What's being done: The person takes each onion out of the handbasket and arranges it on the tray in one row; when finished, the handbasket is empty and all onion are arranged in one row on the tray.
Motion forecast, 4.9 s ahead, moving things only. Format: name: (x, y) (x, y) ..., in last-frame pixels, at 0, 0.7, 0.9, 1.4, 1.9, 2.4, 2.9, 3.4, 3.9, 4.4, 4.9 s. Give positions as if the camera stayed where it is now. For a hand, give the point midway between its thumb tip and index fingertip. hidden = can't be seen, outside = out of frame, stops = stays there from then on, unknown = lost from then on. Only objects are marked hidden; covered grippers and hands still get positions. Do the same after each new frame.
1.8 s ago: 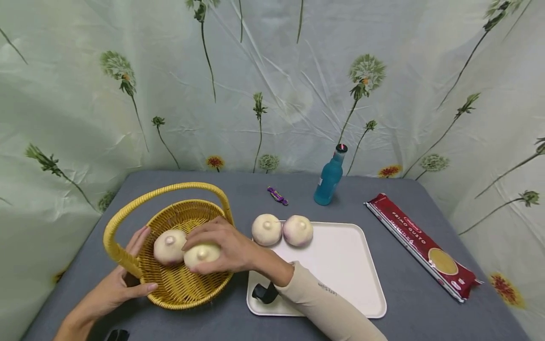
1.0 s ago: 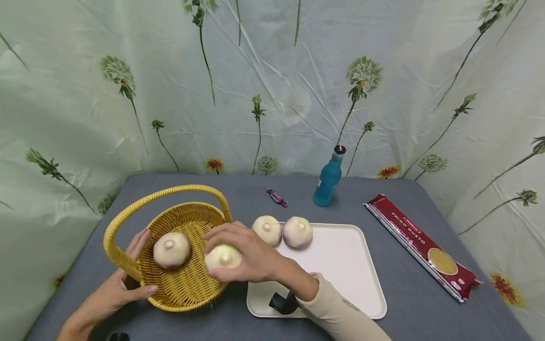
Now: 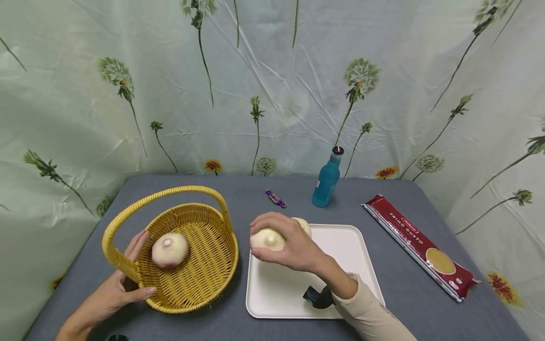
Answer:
white onion with purple tint: (268, 242) (287, 238) (293, 233) (305, 224) (316, 220) (322, 223) (324, 226) (324, 228) (325, 232) stops
right hand: (249, 246) (272, 242) (278, 236) (290, 224) (302, 221) (310, 225) (314, 226) (316, 227) (315, 233) (315, 234) (315, 229)

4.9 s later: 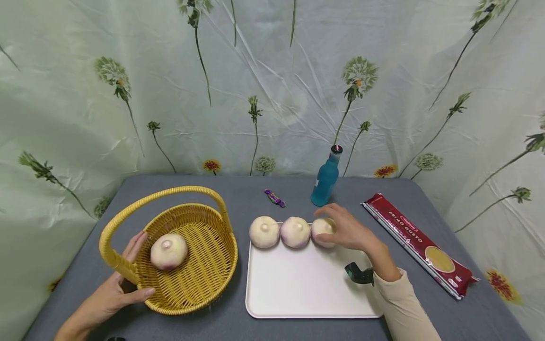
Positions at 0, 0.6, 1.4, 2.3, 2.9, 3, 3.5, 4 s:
right hand: (314, 229) (291, 227) (252, 242) (198, 257) (172, 251) (168, 250) (159, 249) (157, 259)

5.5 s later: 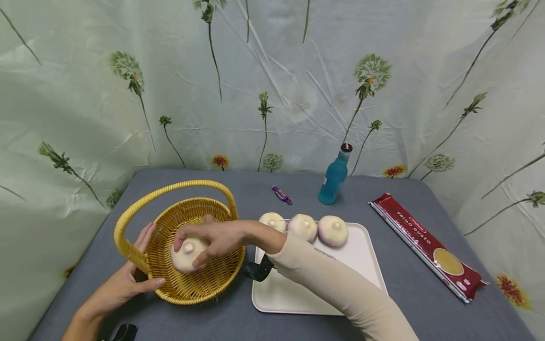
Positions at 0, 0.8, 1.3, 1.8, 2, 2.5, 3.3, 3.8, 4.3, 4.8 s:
white onion with purple tint: (190, 255) (211, 254) (229, 246) (257, 239) (269, 235) (301, 228) (343, 229) (359, 227) (366, 229) (367, 231)
right hand: (182, 262) (206, 262) (225, 253) (254, 245) (267, 241) (300, 235) (344, 234) (356, 228) (364, 229) (362, 230)

